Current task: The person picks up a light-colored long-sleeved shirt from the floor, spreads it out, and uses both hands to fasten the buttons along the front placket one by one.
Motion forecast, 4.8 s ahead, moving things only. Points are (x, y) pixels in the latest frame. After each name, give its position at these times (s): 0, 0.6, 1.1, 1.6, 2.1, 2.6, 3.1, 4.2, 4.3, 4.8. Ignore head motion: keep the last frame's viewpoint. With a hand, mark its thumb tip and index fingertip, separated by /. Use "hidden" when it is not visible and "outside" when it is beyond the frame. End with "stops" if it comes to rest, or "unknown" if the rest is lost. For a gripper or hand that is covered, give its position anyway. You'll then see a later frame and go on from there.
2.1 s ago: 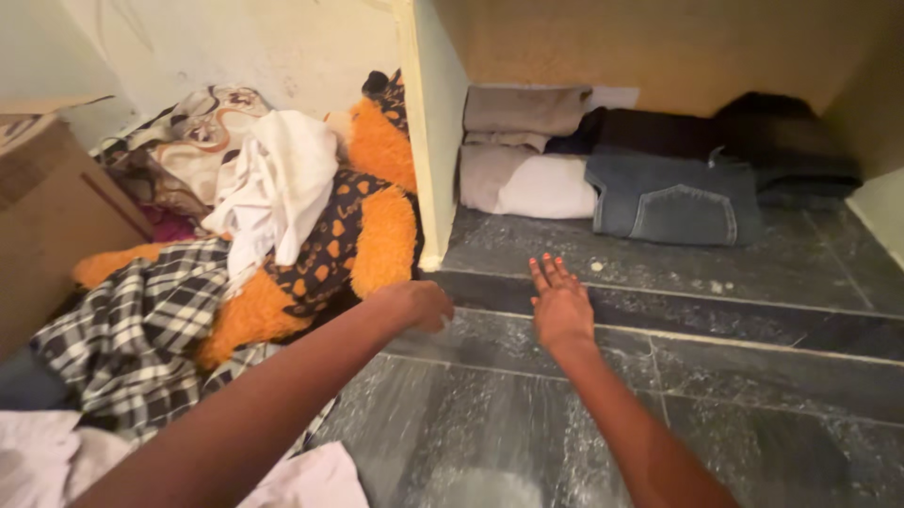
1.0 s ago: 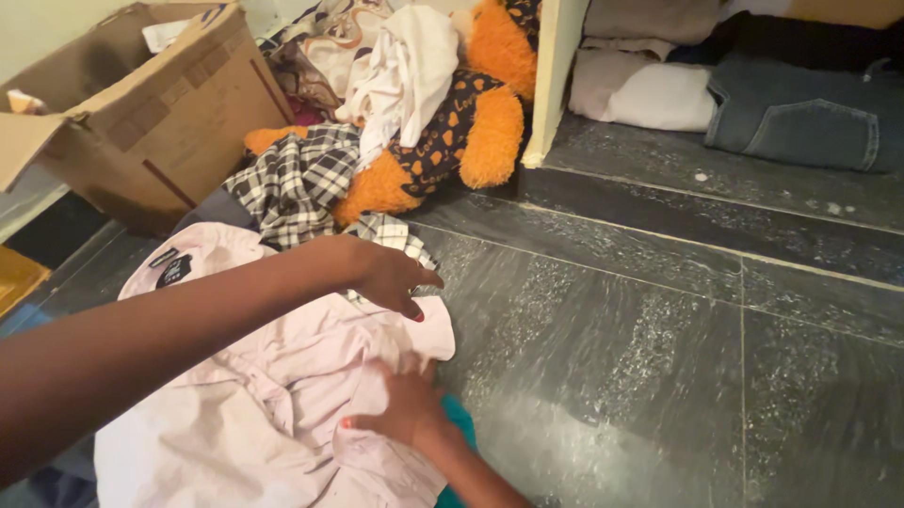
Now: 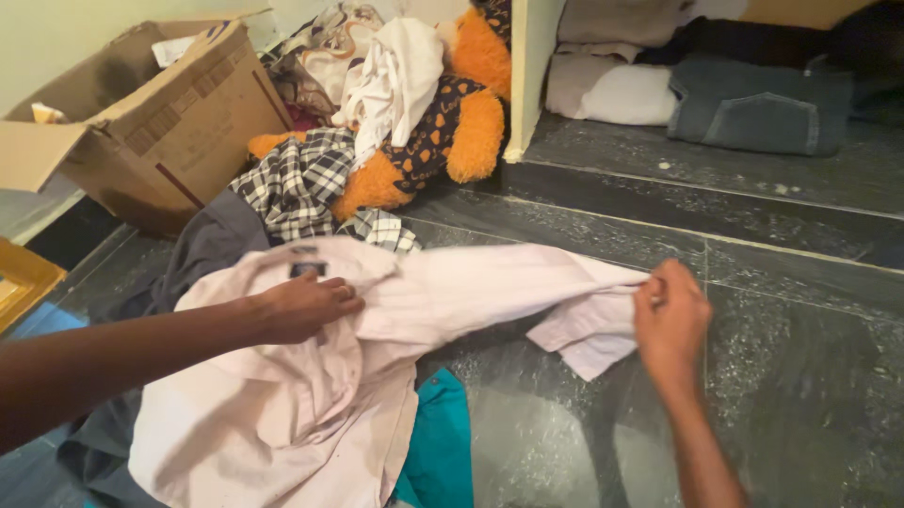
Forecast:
pale pink long-sleeved shirt: (318, 367) (497, 374) (539, 407) (535, 409) (597, 365) (864, 244) outside outside hidden outside
left hand: (323, 341)/(367, 304) (528, 347)/(558, 298) (481, 328)/(500, 288) (464, 300)/(490, 272) (514, 261)/(515, 258) outside unknown
right hand: (648, 283)/(660, 287) outside (808, 412)/(805, 394) (637, 344)/(650, 324) (776, 267)/(781, 248) outside unknown

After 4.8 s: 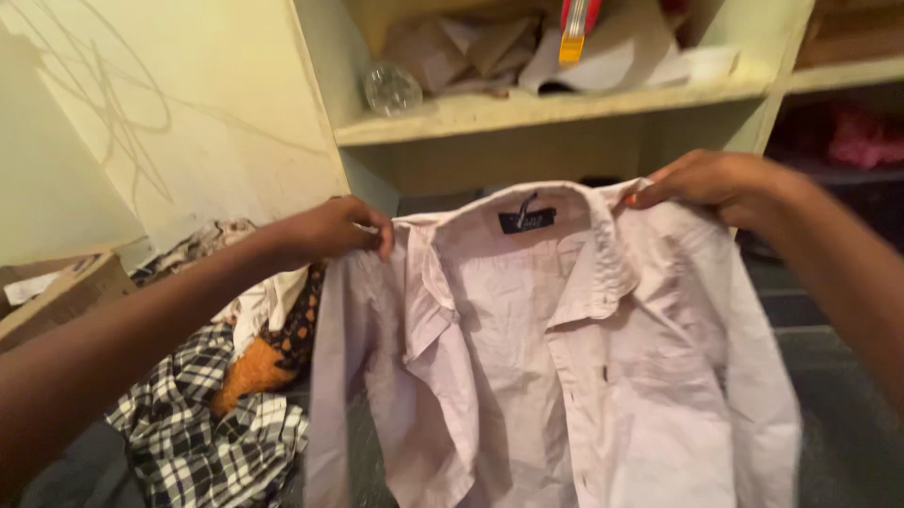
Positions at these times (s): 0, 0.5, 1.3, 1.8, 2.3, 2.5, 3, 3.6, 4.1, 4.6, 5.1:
pale pink long-sleeved shirt: (537, 402) (524, 427) (526, 464) (524, 467) (518, 467) (520, 479) (520, 469) (525, 491) (516, 502) outside outside
left hand: (380, 244)/(389, 244) (397, 310)/(411, 263) outside outside outside outside outside outside outside outside outside
right hand: (639, 204)/(630, 203) (581, 298)/(585, 274) (535, 479)/(551, 445) (536, 489)/(547, 464) outside outside outside outside outside outside outside

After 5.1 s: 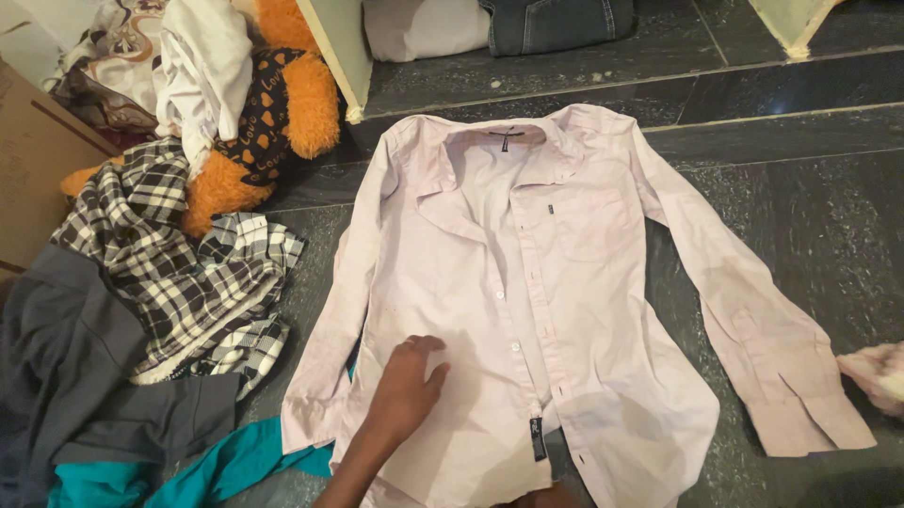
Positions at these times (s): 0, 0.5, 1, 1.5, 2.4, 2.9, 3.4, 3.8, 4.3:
pale pink long-sleeved shirt: (516, 303) (515, 300) (507, 270) (506, 275) (511, 280) stops
left hand: (449, 371)/(445, 344) (471, 399)/(456, 341) (447, 330)/(427, 286) (528, 420)/(515, 368) (545, 382)/(542, 387) (551, 381)/(542, 367) (534, 362)/(545, 360) (512, 330)/(511, 299) (530, 302)/(526, 234)
right hand: (499, 459)/(490, 466) (526, 345)/(528, 304) (510, 288)/(511, 246) (610, 340)/(648, 300) (626, 359)/(648, 337) (637, 355)/(626, 331) (628, 351)/(598, 325) (618, 376)/(623, 316) (663, 376)/(684, 320)

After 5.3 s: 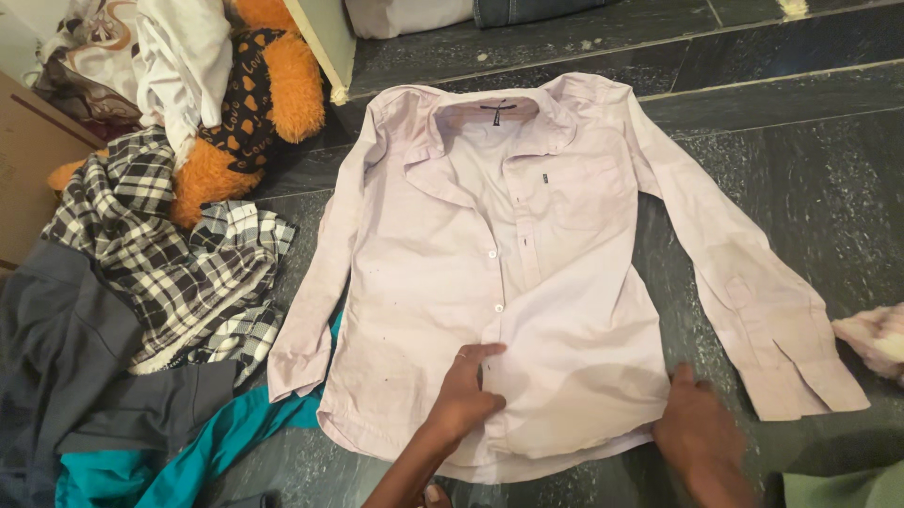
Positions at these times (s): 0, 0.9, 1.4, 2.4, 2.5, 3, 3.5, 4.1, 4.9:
pale pink long-sleeved shirt: (506, 275) (513, 282) (514, 287) (540, 259) (539, 261) (541, 267) (538, 266) (539, 274) (541, 283)
left hand: (500, 403)/(503, 351) (529, 442)/(538, 399) (446, 361)/(435, 326) (429, 403)/(410, 368) (420, 400)/(410, 373) (386, 406)/(395, 387) (371, 404)/(374, 396) (368, 423)/(376, 415) (369, 437)/(378, 424)
right hand: (662, 410)/(681, 380) (656, 331)/(658, 311) (574, 300)/(591, 271) (597, 268)/(604, 249) (587, 303)/(592, 281) (549, 421)/(542, 375) (551, 439)/(528, 396) (551, 452)/(533, 430) (546, 484)/(536, 468)

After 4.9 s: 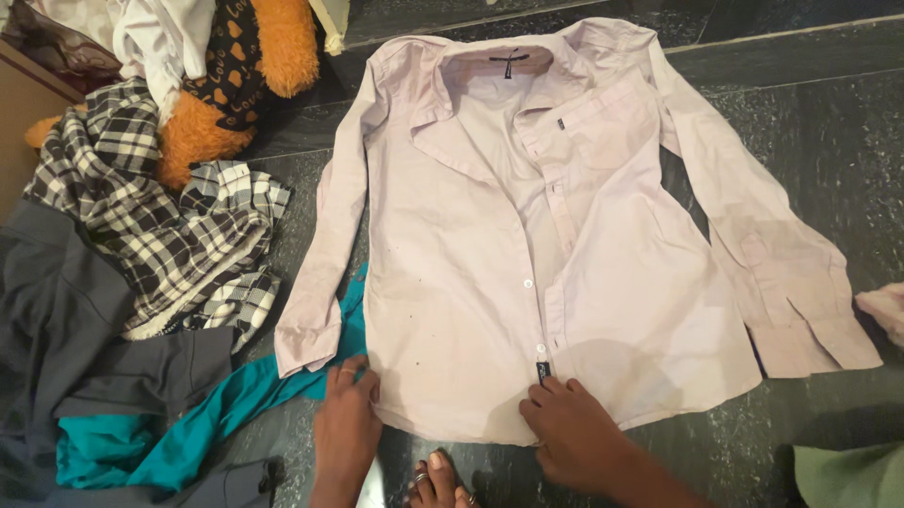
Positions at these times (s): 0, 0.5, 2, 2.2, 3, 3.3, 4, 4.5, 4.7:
left hand: (364, 402)/(372, 389) (518, 335)/(520, 320) (537, 357)/(537, 341) (535, 356)/(535, 344) (537, 353)/(543, 344) stops
right hand: (545, 443)/(534, 429) (551, 333)/(554, 320) (552, 351)/(561, 340) (553, 347)/(561, 338) (554, 353)/(563, 342) (552, 350)/(557, 340) (550, 345)/(554, 329) stops

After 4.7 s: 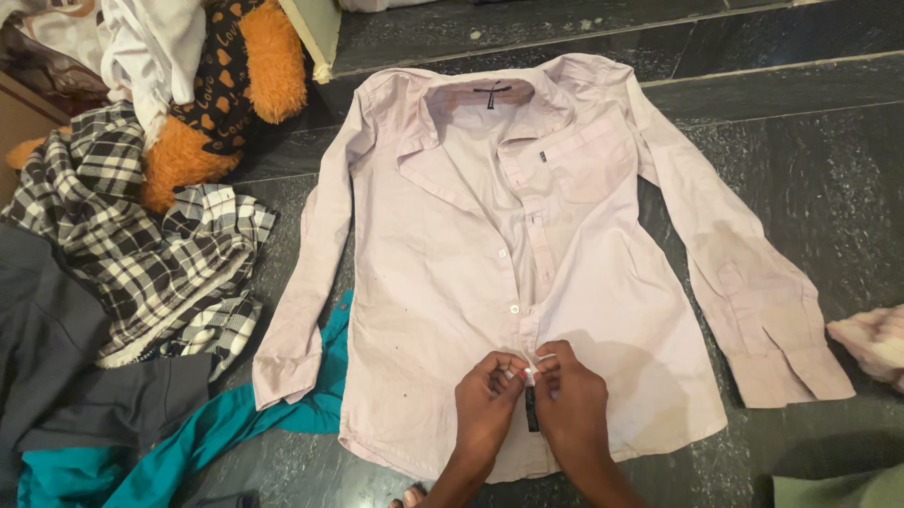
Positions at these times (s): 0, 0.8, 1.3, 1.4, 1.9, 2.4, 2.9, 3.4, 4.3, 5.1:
pale pink long-sleeved shirt: (520, 271) (524, 271) (523, 272) (523, 272) (521, 273) (526, 271) (525, 272) (525, 272) (534, 287) (534, 283)
left hand: (525, 377)/(527, 369) (521, 376)/(525, 370) (521, 374)/(524, 369) (520, 372)/(522, 369) (520, 372)/(517, 370) (521, 379)/(521, 368) (518, 380)/(516, 374) (520, 385)/(489, 336) (544, 422)/(526, 357) (516, 340)/(518, 324)
right hand: (537, 373)/(541, 354) (530, 377)/(533, 355) (528, 377)/(535, 357) (528, 377)/(535, 357) (534, 378)/(543, 360) (532, 376)/(535, 365) (527, 385)/(533, 367) (550, 370)/(575, 303) (573, 417)/(595, 335) (552, 348)/(562, 320)

